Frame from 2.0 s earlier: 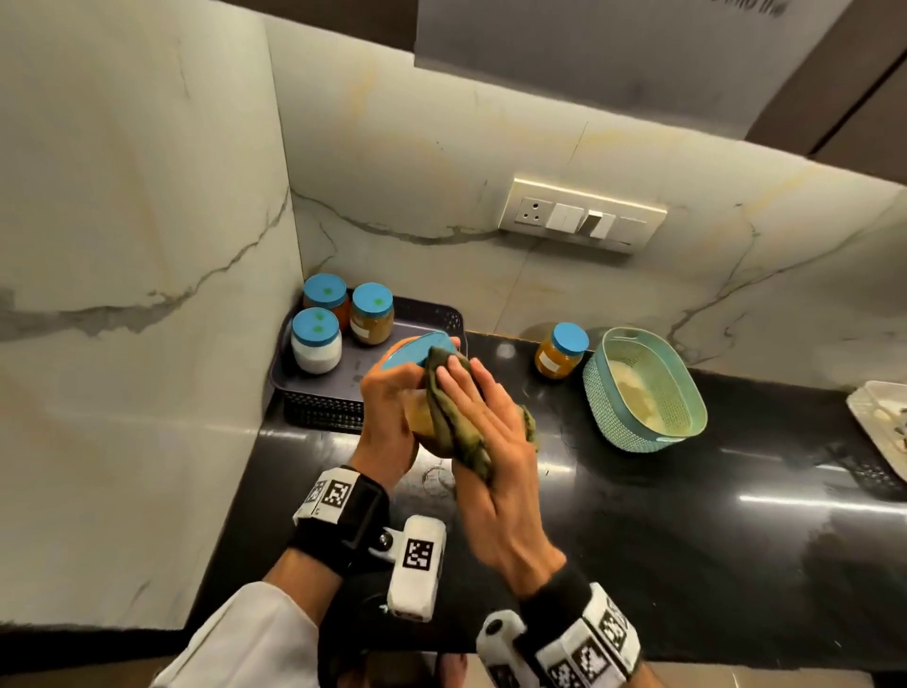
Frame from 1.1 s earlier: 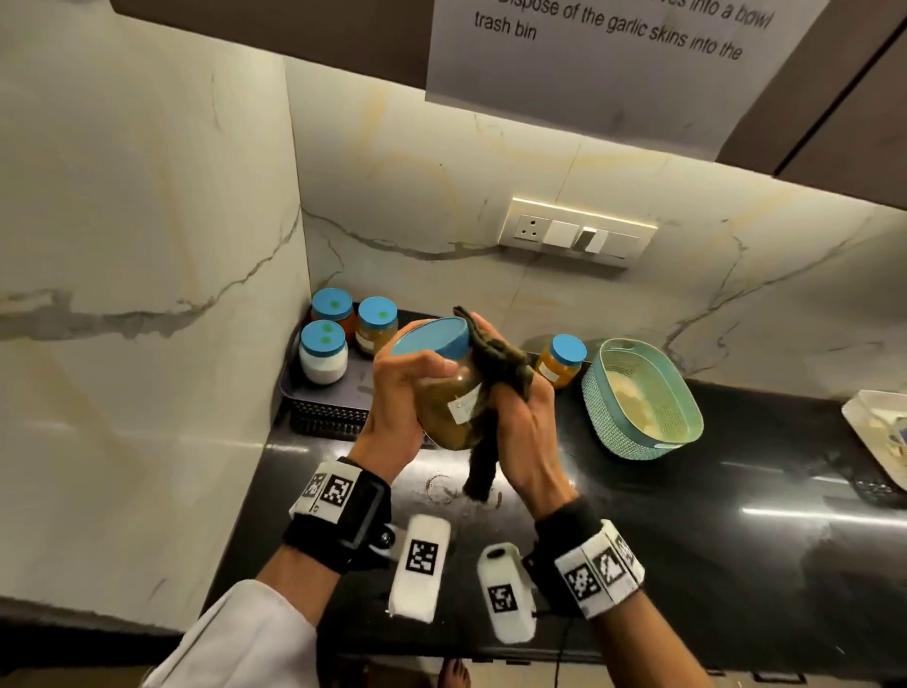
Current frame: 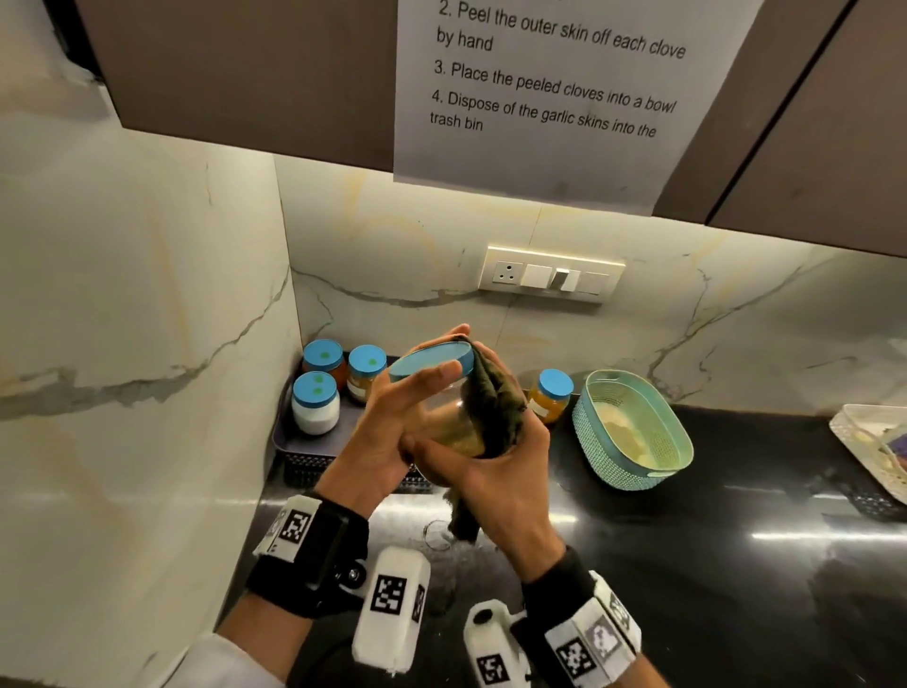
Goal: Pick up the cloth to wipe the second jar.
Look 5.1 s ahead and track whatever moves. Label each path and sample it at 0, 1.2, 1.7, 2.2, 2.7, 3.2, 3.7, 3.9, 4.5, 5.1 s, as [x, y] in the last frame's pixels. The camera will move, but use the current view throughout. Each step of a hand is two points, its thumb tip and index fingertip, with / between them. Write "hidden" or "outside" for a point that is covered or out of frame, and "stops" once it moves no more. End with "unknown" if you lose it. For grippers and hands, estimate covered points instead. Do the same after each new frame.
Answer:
blue-lidded jar of yellow-brown powder: [442, 404] [416, 416] [443, 401] [418, 396] [415, 395] [436, 413] [426, 412] [423, 407] [437, 396] [415, 392]
dark olive green cloth: [490, 411] [444, 452] [493, 414] [454, 416] [452, 421] [486, 411] [466, 430] [461, 421] [487, 401] [450, 412]
left hand: [463, 365]/[463, 335] [428, 357]/[444, 361] [439, 385]/[453, 355] [438, 371]/[453, 341] [433, 374]/[447, 349] [445, 365]/[453, 363] [447, 378]/[462, 363] [438, 364]/[450, 354] [442, 358]/[449, 348] [441, 364]/[445, 341]
right hand: [417, 439]/[467, 361] [410, 463]/[438, 396] [432, 446]/[480, 348] [410, 434]/[458, 344] [408, 433]/[455, 348] [431, 435]/[461, 360] [414, 447]/[463, 362] [408, 440]/[460, 354] [426, 425]/[461, 348] [403, 427]/[456, 341]

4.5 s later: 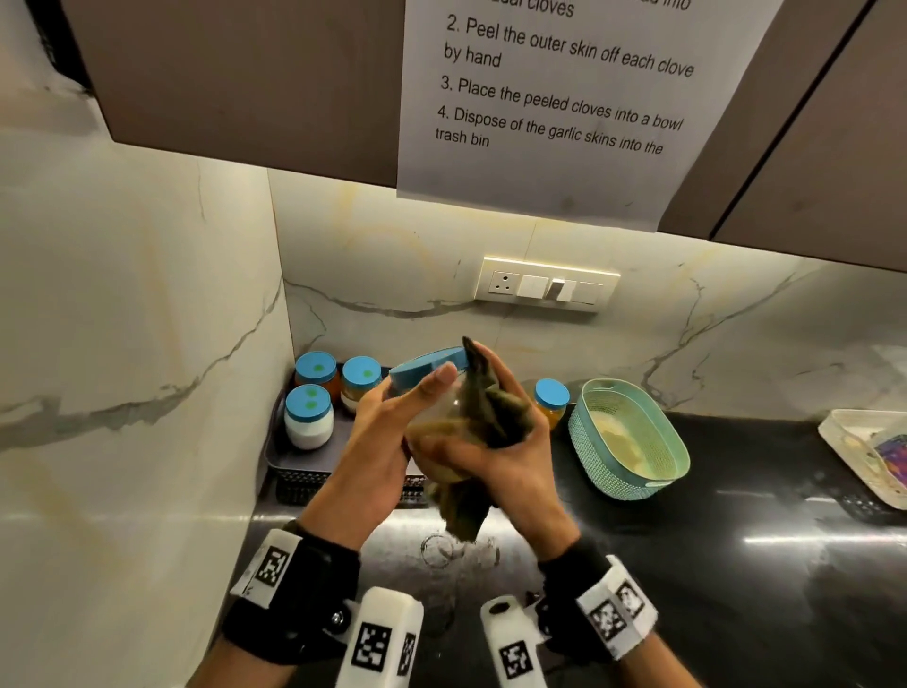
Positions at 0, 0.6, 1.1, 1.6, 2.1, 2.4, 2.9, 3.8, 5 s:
blue-lidded jar of yellow-brown powder: [439, 416] [417, 412] [419, 420] [427, 423] [425, 414] [425, 405] [434, 419] [432, 424] [427, 456]
dark olive green cloth: [490, 420] [453, 433] [460, 434] [488, 439] [479, 422] [470, 428] [508, 423] [487, 438] [476, 492]
left hand: [446, 379]/[450, 365] [446, 385]/[446, 358] [463, 404]/[447, 365] [427, 432]/[455, 368] [436, 397]/[447, 353] [446, 379]/[448, 344] [420, 409]/[449, 356] [440, 403]/[454, 356] [447, 401]/[458, 368]
right hand: [428, 446]/[463, 365] [404, 449]/[458, 359] [397, 450]/[464, 364] [411, 470]/[457, 373] [402, 454]/[452, 356] [406, 438]/[470, 356] [426, 457]/[461, 354] [407, 469]/[467, 353] [413, 494]/[454, 410]

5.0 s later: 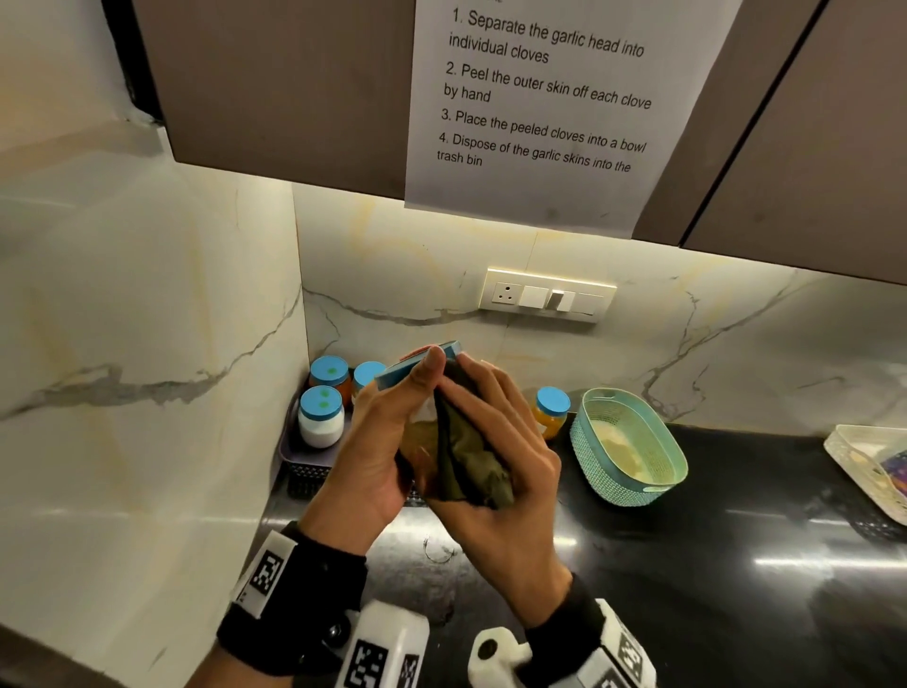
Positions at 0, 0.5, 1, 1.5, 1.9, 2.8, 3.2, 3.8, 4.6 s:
blue-lidded jar of yellow-brown powder: [425, 423] [437, 410] [443, 421] [477, 419] [463, 431] [433, 409] [419, 406] [428, 400] [417, 372]
dark olive green cloth: [466, 454] [483, 475] [497, 438] [541, 442] [528, 450] [504, 416] [478, 429] [489, 416] [440, 456]
left hand: [440, 367]/[456, 355] [443, 369]/[449, 354] [469, 364]/[450, 355] [491, 398]/[471, 360] [499, 430]/[487, 358] [429, 373]/[443, 372] [425, 366]/[436, 344] [438, 368]/[445, 345] [428, 347]/[443, 350]
right hand: [413, 457]/[448, 382] [468, 477]/[471, 409] [470, 438]/[478, 360] [466, 479]/[511, 376] [446, 484]/[487, 387] [433, 445]/[460, 355] [404, 441]/[456, 363] [420, 438]/[463, 357] [416, 449]/[414, 406]

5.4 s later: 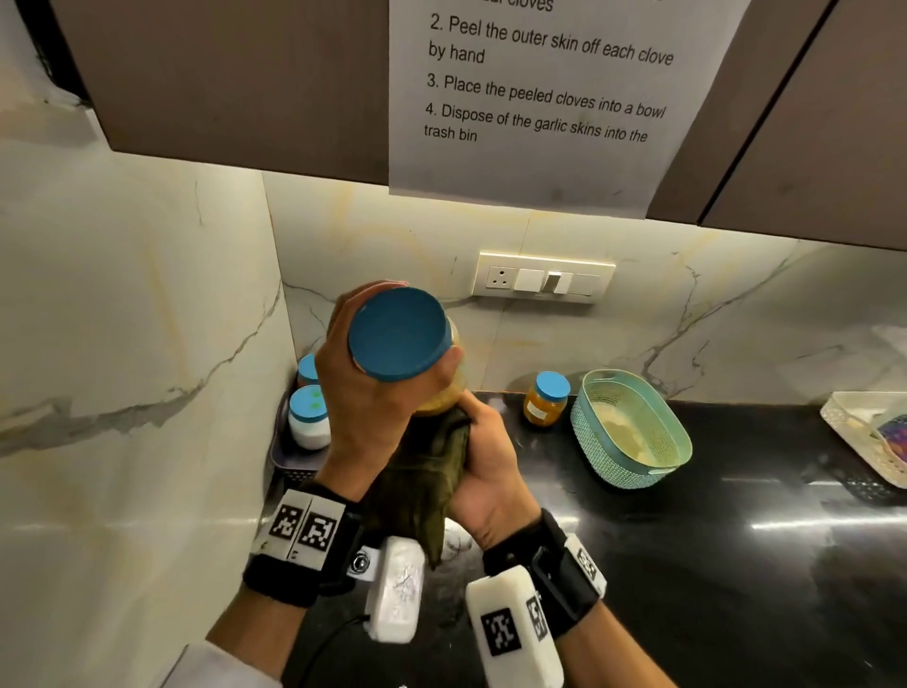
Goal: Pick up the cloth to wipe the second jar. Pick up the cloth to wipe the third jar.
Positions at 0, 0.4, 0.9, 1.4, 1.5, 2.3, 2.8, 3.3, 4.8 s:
blue-lidded jar of yellow-brown powder: [410, 348] [410, 388] [443, 371] [452, 410] [456, 417] [554, 429] [568, 428] [559, 434] [559, 434]
dark olive green cloth: [422, 477] [456, 463] [444, 500] [503, 458] [509, 467] [618, 514] [638, 490] [606, 473] [443, 456]
blue-lidded jar of white powder: [309, 417] [309, 417] [309, 417] [309, 417] [309, 417] [309, 417] [309, 417] [309, 417] [372, 428]
left hand: [449, 348]/[390, 299] [440, 386]/[394, 340] [489, 378]/[434, 324] [491, 415]/[447, 361] [489, 418]/[451, 364] [589, 429]/[545, 400] [592, 440]/[558, 410] [576, 435]/[542, 412] [395, 442]/[356, 402]
right hand: [441, 382]/[393, 381] [498, 380]/[458, 369] [454, 402]/[413, 392] [506, 394]/[479, 375] [511, 383]/[475, 376] [619, 455]/[604, 457] [635, 454]/[631, 448] [602, 435]/[601, 429] [441, 421]/[433, 415]

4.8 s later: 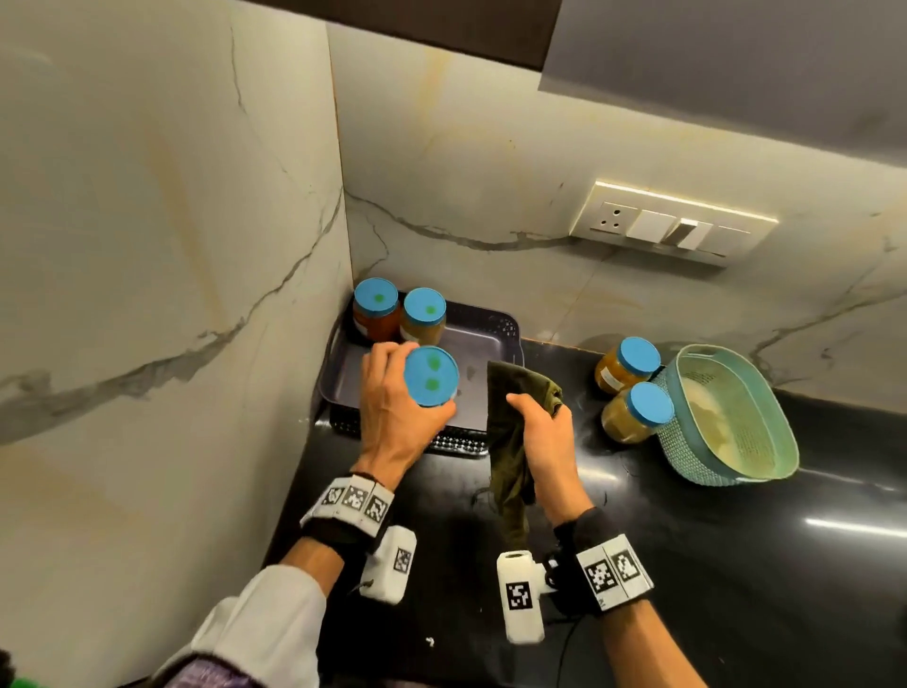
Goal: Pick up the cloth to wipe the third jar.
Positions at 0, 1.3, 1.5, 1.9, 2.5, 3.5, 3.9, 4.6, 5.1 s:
dark olive green cloth: [509, 437] [469, 532] [472, 495] [460, 498] [488, 526] [548, 501] [547, 483] [542, 437] [535, 447]
blue-lidded jar of white powder: [429, 383] [469, 492] [457, 487] [471, 484] [470, 489] [476, 496] [484, 451] [468, 419] [474, 427]
left hand: [453, 405]/[414, 352] [476, 500]/[479, 462] [482, 513]/[482, 460] [479, 502]/[482, 463] [487, 512]/[481, 464] [494, 517]/[478, 460] [507, 462]/[512, 399] [490, 428]/[496, 357] [485, 392]/[472, 361]
right hand: [512, 395]/[504, 387] [490, 575]/[462, 506] [494, 539]/[467, 477] [482, 546]/[459, 479] [508, 569]/[484, 495] [538, 526]/[524, 472] [532, 484]/[522, 415] [528, 450]/[519, 368] [451, 488]/[524, 361]

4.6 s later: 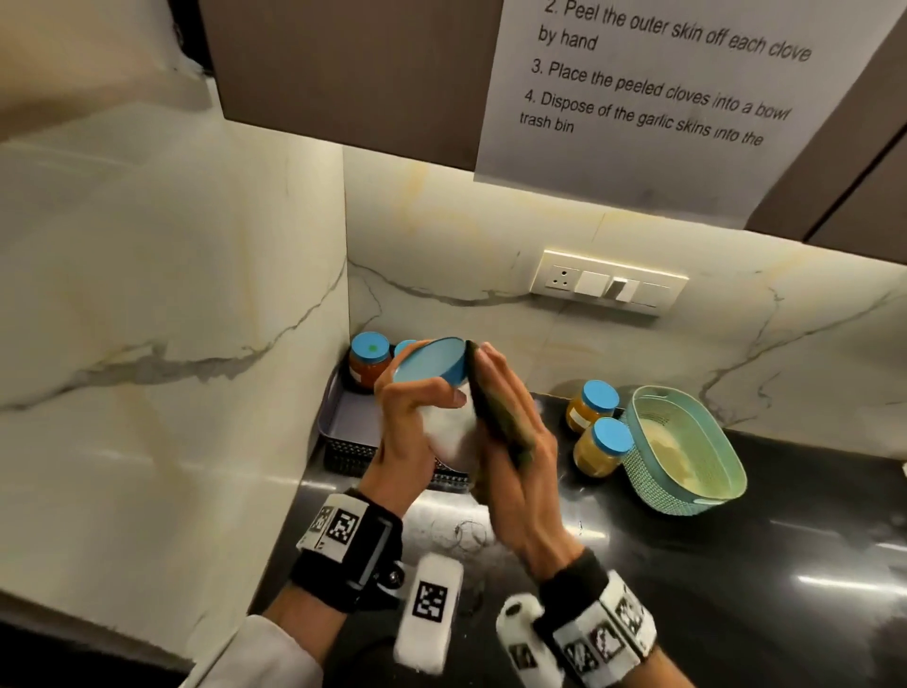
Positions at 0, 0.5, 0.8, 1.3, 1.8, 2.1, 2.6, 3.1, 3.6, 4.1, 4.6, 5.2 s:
dark olive green cloth: [497, 410] [492, 418] [550, 406] [514, 408] [492, 413] [510, 423] [521, 430] [509, 409] [471, 442] [483, 435] [517, 419] [471, 438]
blue-lidded jar of white powder: [444, 404] [449, 412] [480, 418] [455, 406] [441, 412] [452, 414] [453, 435] [445, 408] [431, 413] [439, 425] [451, 409] [425, 406]
left hand: [458, 401]/[464, 360] [455, 378]/[448, 370] [493, 392]/[491, 363] [489, 358]/[475, 344] [468, 348]/[465, 343] [482, 363]/[461, 350] [465, 377]/[478, 344] [468, 344]/[461, 341] [465, 327]/[460, 340] [466, 349]/[453, 354] [486, 385]/[458, 322] [454, 354]/[439, 312]
right hand: [486, 417]/[479, 362] [431, 451]/[483, 356] [474, 444]/[500, 364] [447, 406]/[489, 348] [429, 421]/[483, 349] [426, 439]/[473, 365] [432, 453]/[470, 374] [423, 408]/[470, 346] [412, 450]/[464, 372] [412, 463]/[471, 368] [426, 454]/[479, 352] [410, 439]/[462, 356]

